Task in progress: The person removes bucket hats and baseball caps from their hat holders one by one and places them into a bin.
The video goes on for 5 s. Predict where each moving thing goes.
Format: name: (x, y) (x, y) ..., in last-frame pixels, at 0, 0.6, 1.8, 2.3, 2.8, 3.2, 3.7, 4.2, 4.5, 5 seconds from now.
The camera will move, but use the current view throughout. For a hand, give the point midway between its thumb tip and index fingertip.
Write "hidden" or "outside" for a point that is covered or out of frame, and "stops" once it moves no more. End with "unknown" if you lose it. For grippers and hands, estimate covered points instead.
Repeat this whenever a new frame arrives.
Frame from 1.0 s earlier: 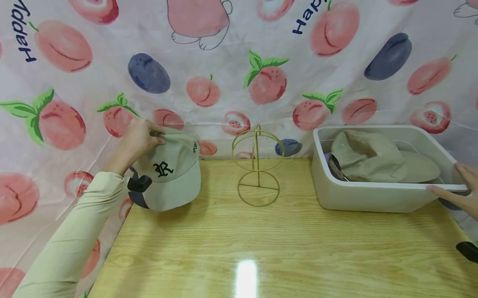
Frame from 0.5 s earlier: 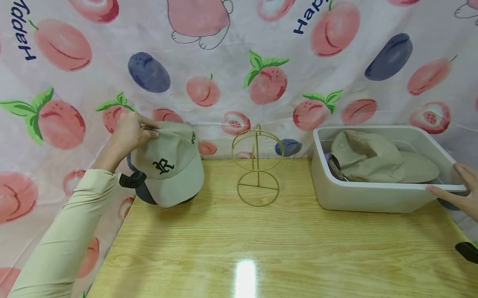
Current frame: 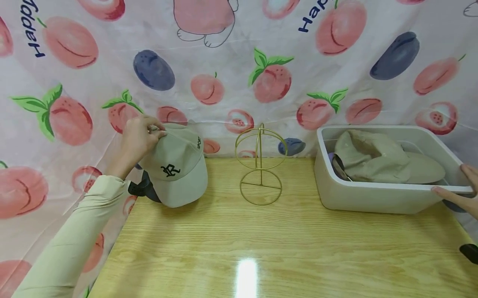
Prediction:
beige baseball cap with black R logo: (175, 165) (178, 165) (183, 163) (184, 162) (184, 162) (186, 156) (185, 151) (186, 136) (184, 131) (182, 122)
left hand: (166, 130) (170, 140) (176, 154) (174, 151) (171, 147) (170, 136) (169, 127) (167, 113) (166, 106) (160, 96)

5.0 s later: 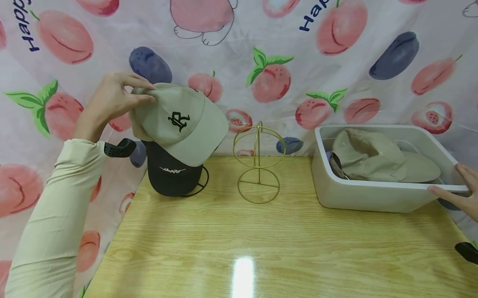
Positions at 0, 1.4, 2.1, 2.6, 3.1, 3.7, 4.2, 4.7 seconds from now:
beige baseball cap with black R logo: (179, 123) (292, 112) (364, 109) (396, 118) (394, 134) (388, 151) (396, 154) (396, 157)
left hand: (157, 95) (261, 73) (329, 74) (362, 87) (373, 108) (376, 124) (382, 139) (371, 147)

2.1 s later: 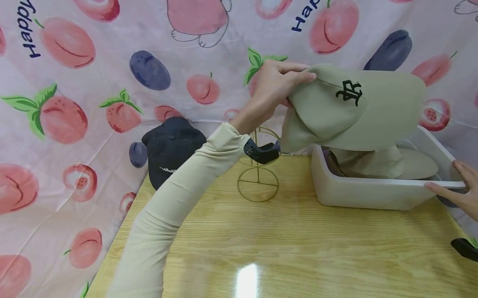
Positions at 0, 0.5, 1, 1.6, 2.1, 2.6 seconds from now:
beige baseball cap with black R logo: (350, 108) (386, 118) (387, 135) (382, 152) (391, 156) (390, 158)
left hand: (315, 74) (352, 87) (366, 108) (370, 124) (377, 139) (365, 148)

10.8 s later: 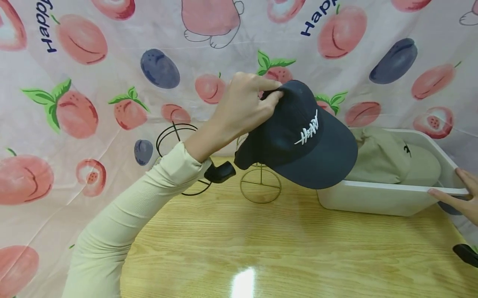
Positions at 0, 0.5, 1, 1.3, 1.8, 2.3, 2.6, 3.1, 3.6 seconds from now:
dark navy baseball cap with white lettering: (299, 135) (350, 124) (366, 128) (382, 127) (385, 147) (390, 152) (391, 155) (391, 154) (385, 155)
left hand: (284, 94) (332, 86) (367, 84) (382, 79) (375, 113) (385, 150) (383, 155) (373, 157) (333, 146)

